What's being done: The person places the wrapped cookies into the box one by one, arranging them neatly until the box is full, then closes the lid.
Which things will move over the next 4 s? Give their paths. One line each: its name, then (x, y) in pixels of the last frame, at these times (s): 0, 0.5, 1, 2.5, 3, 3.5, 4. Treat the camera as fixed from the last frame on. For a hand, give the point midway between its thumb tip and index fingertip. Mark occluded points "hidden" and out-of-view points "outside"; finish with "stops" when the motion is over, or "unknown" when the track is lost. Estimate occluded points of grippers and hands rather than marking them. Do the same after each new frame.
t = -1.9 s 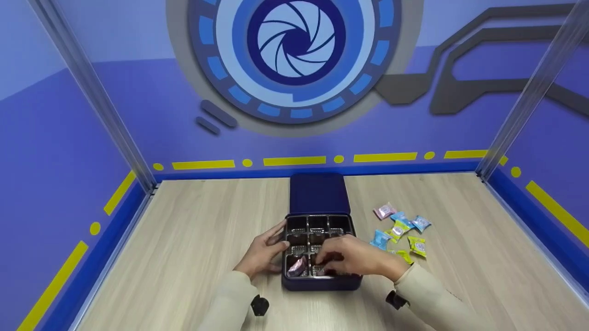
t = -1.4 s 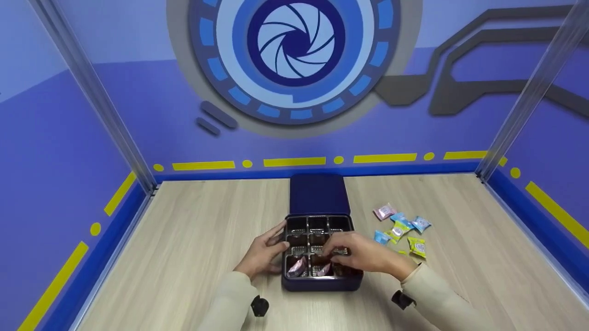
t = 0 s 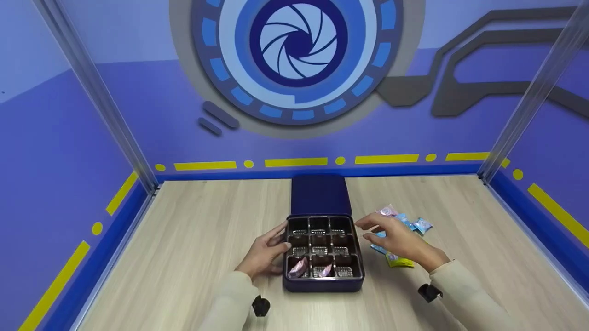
right hand: (362, 234) (371, 226) (375, 224) (385, 221) stops

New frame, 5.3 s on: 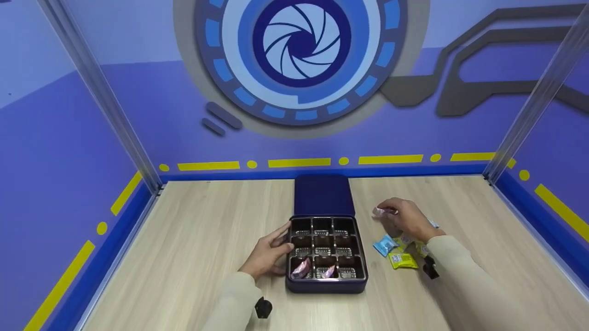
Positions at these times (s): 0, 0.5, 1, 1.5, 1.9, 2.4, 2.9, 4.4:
pink wrapped cookie: (380, 212) (379, 212) (374, 214) (370, 217) (366, 219) (364, 221) (364, 223) (359, 235)
right hand: (383, 215) (382, 216) (377, 218) (373, 222) (370, 223) (369, 226) (368, 229) (364, 238)

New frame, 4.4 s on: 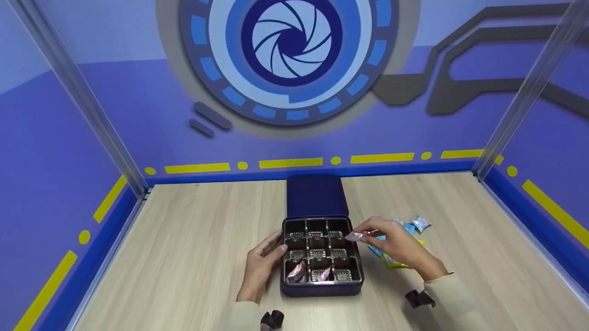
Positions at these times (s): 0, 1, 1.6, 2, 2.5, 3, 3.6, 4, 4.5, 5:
pink wrapped cookie: (354, 236) (351, 241) (350, 249) (345, 260) (344, 266) (344, 268) (344, 270) stops
right hand: (359, 239) (358, 243) (355, 252) (351, 262) (350, 268) (351, 271) (351, 272) (352, 274) (350, 273) (348, 259)

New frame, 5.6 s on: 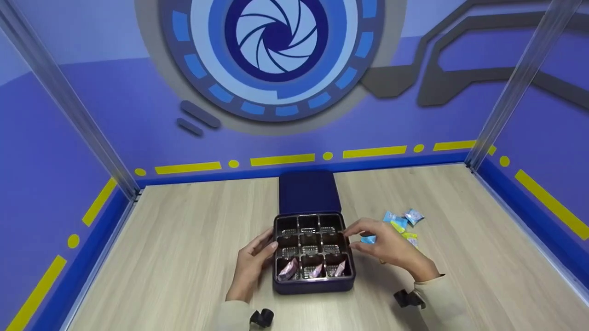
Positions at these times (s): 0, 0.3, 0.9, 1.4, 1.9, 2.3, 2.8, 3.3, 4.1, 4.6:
right hand: (351, 243) (357, 238) (374, 233) (385, 234) (389, 235) (391, 236) (393, 240) (393, 237) (395, 224) (394, 224)

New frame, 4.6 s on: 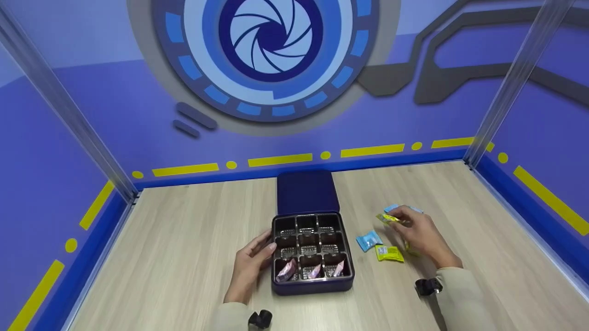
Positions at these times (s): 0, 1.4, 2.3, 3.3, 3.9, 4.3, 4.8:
yellow wrapped cookie: (388, 219) (368, 221) (348, 231) (331, 234) (318, 235) (312, 237) (307, 238)
right hand: (392, 223) (372, 226) (352, 234) (336, 238) (324, 239) (318, 241) (312, 241)

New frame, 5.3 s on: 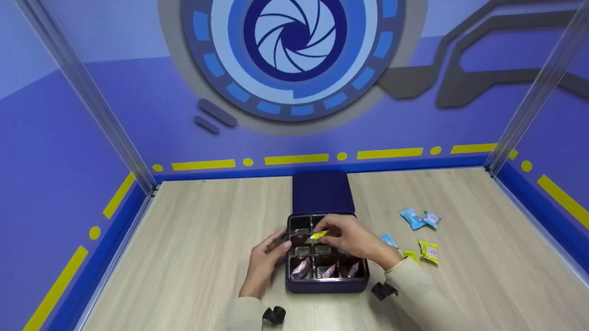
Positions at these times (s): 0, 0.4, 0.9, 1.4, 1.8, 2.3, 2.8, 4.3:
yellow wrapped cookie: (317, 236) (312, 238) (307, 239) (305, 240) (303, 242) (301, 244) stops
right hand: (320, 240) (316, 241) (311, 242) (307, 244) (307, 245) (304, 246) (305, 247) (312, 246)

